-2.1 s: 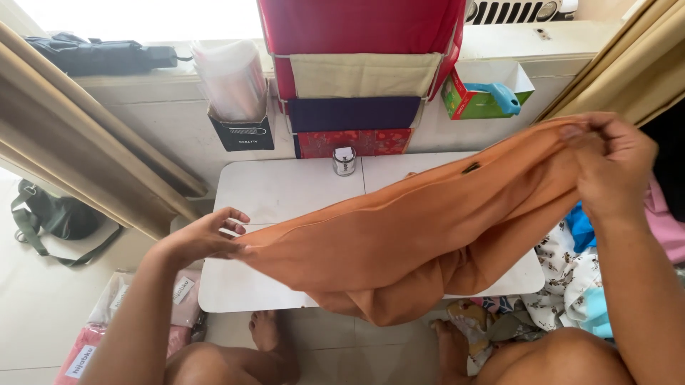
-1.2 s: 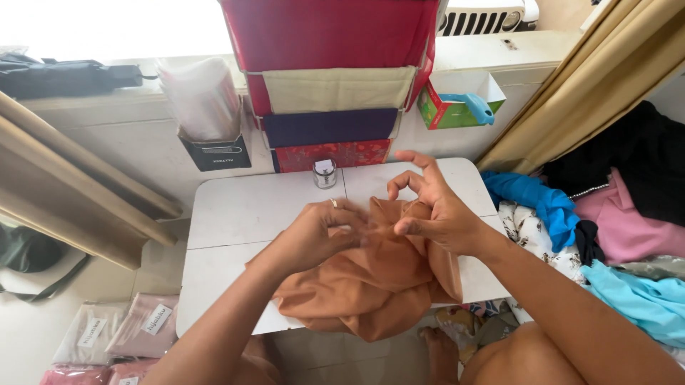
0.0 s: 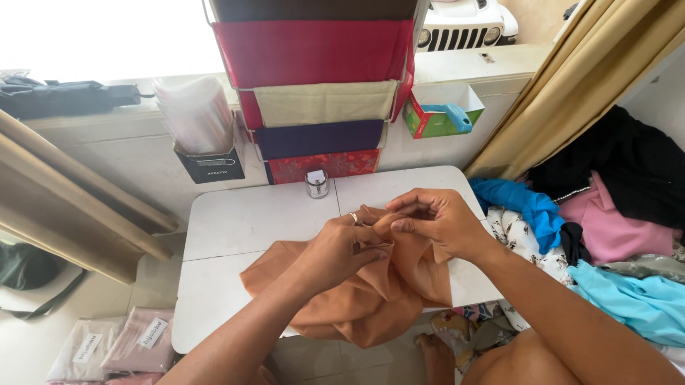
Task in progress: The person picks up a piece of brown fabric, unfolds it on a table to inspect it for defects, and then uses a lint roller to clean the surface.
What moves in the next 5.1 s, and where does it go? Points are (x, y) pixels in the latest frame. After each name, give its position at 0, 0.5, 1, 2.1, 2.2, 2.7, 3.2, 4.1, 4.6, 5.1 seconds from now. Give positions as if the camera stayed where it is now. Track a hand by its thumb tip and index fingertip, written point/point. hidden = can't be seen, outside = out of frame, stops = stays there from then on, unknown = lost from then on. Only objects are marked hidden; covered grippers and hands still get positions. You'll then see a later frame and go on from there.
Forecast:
brown fabric: (359, 291) (359, 289) (364, 261) (359, 279) (357, 285) (365, 284) (348, 270) (342, 278) (340, 284) (339, 270)
left hand: (380, 254)/(380, 250) (382, 252)/(382, 249) (248, 187)/(255, 179) (202, 200)/(199, 223) (193, 200)/(194, 216) (292, 198)/(290, 194) (321, 219)/(318, 215) (342, 230)/(340, 230) (333, 228)/(331, 228) (283, 213)/(289, 217)
right hand: (392, 225)/(387, 208) (398, 223)/(394, 216) (536, 150)/(533, 138) (542, 175)/(537, 176) (565, 150)/(567, 150) (445, 157)/(446, 150) (395, 192)/(395, 190) (348, 232)/(343, 221) (336, 248)/(327, 220) outside/(374, 351)

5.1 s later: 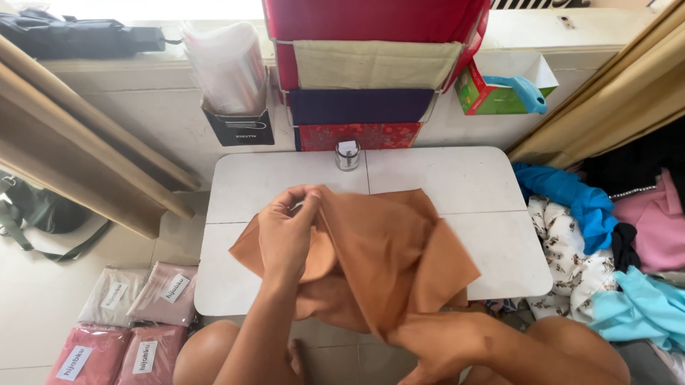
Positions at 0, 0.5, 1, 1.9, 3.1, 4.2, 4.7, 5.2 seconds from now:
brown fabric: (369, 257) (369, 281) (345, 275) (347, 269) (323, 229) (318, 311) (306, 337) (304, 329)
left hand: (315, 189)/(320, 195) (348, 287)/(350, 286) (301, 297)/(300, 296) (254, 303)/(255, 299) (31, 79)/(34, 83) (27, 115)/(33, 122) (39, 129)/(46, 135) (35, 126)/(40, 134)
right hand: (396, 380)/(397, 340) (367, 277)/(359, 259) (348, 304)/(366, 272) (382, 279)/(392, 270) (530, 236)/(514, 234) outside/(552, 369) outside outside

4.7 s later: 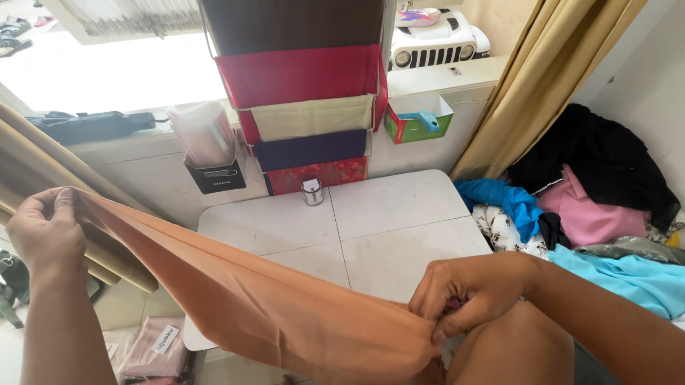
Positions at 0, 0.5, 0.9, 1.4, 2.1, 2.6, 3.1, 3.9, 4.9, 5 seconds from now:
brown fabric: (273, 310) (271, 305) (259, 305) (245, 296) (274, 284) (279, 297) (272, 279) (279, 265) (313, 265) (313, 268)
left hand: (68, 190)/(72, 195) (66, 188)/(68, 193) (54, 195)/(57, 197) (54, 186)/(56, 189) (92, 208)/(97, 210) (87, 233)/(92, 233) (92, 233)/(96, 231) (90, 228)/(98, 228) (133, 234)/(138, 237) (140, 235)/(144, 243)
right hand: (435, 343)/(433, 354) (423, 342)/(444, 305) (411, 337)/(439, 310) (418, 355)/(416, 357) (436, 309)/(453, 294) (407, 312)/(412, 300) (408, 306)/(416, 296) (412, 236)/(422, 226) (475, 208)/(471, 204) (471, 211)/(474, 206)

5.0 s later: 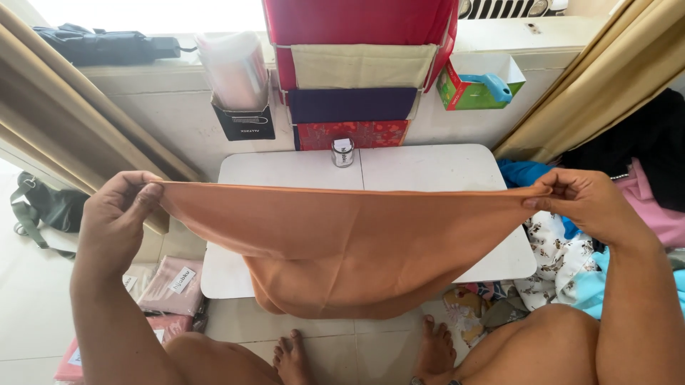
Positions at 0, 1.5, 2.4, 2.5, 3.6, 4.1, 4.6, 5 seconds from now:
brown fabric: (342, 244) (301, 255) (302, 258) (301, 259) (299, 260) (306, 255) (320, 247) (307, 267)
left hand: (157, 183)/(161, 192) (106, 191)/(111, 192) (110, 179)/(112, 179) (108, 181)/(110, 180) (101, 179)/(95, 195) (96, 179)/(105, 185) (123, 182)/(124, 179) (112, 252)/(119, 259)
right hand: (528, 203)/(532, 198) (482, 300)/(484, 292) (454, 307)/(463, 298) (457, 309)/(465, 299) (453, 293)/(454, 294) (448, 261)/(457, 249) (495, 229)/(487, 201) (560, 287)/(572, 303)

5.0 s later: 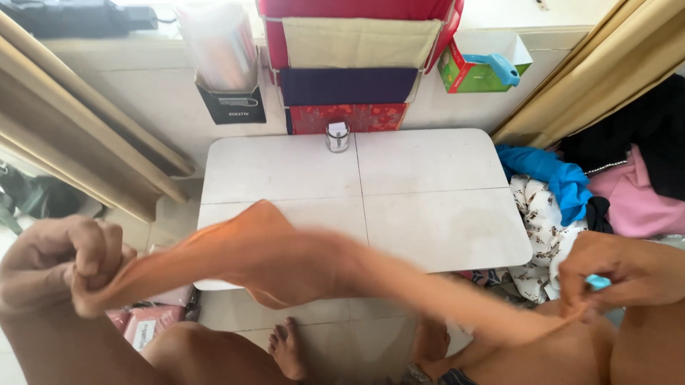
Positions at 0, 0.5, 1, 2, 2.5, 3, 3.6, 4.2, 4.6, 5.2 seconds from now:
brown fabric: (305, 265) (345, 220) (345, 202) (360, 169) (357, 187) (358, 213) (358, 233) (358, 218) stops
left hand: (88, 253)/(97, 260) (95, 161)/(90, 158) (105, 132)/(107, 130) (162, 66)/(162, 67) (178, 130)/(181, 138) unknown
right hand: (569, 283)/(579, 298) (596, 136)/(602, 134) (614, 97)/(633, 91) (554, 53)/(564, 47) (540, 128)/(540, 127) unknown

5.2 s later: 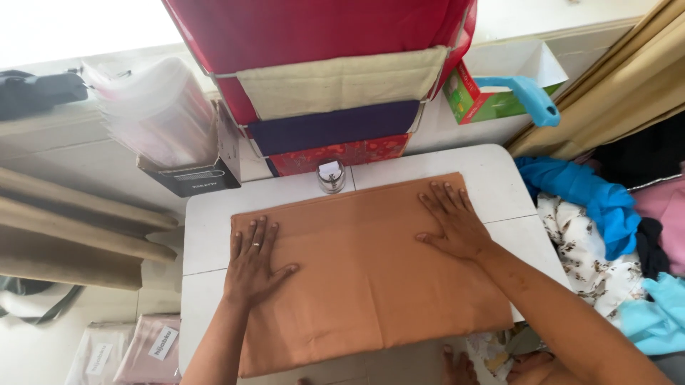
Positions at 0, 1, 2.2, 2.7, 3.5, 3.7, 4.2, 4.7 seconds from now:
blue-handled lint roller: (522, 93) (489, 201) (450, 217) (445, 218) (246, 273) (300, 269) (378, 225) (243, 238)
left hand: (298, 263)/(275, 223) (280, 291)/(271, 256) (266, 278)/(260, 262) (265, 282)/(261, 266) (227, 266)/(240, 251) (232, 273)/(239, 269) (232, 270)/(235, 268) (233, 258)/(235, 246)
right hand: (418, 238)/(419, 195) (522, 207)/(525, 175) (471, 222)/(471, 215) (482, 219)/(455, 212) (276, 275)/(258, 268) (325, 272)/(309, 264) (396, 226)/(378, 216) (261, 235)/(258, 233)

